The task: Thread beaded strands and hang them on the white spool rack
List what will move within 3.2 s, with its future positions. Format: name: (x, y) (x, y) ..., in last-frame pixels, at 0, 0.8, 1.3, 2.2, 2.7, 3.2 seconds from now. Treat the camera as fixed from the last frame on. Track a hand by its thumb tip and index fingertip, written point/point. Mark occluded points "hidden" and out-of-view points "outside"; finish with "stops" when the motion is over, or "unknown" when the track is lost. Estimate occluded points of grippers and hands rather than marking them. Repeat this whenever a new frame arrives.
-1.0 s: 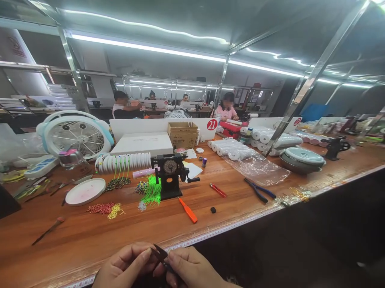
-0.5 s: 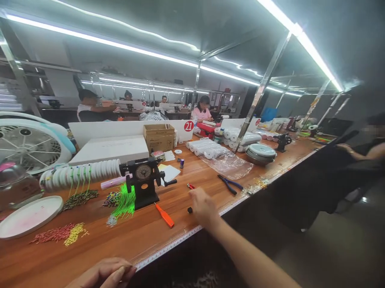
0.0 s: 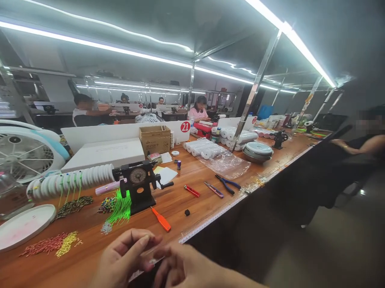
left hand: (150, 235)/(150, 245) (165, 224)/(170, 232) (159, 234)/(166, 242) (116, 216)/(114, 217) (122, 211)/(115, 221) (117, 212)/(111, 222)
right hand: outside/(155, 258) (196, 208)/(196, 211) (194, 208)/(193, 211) outside unknown

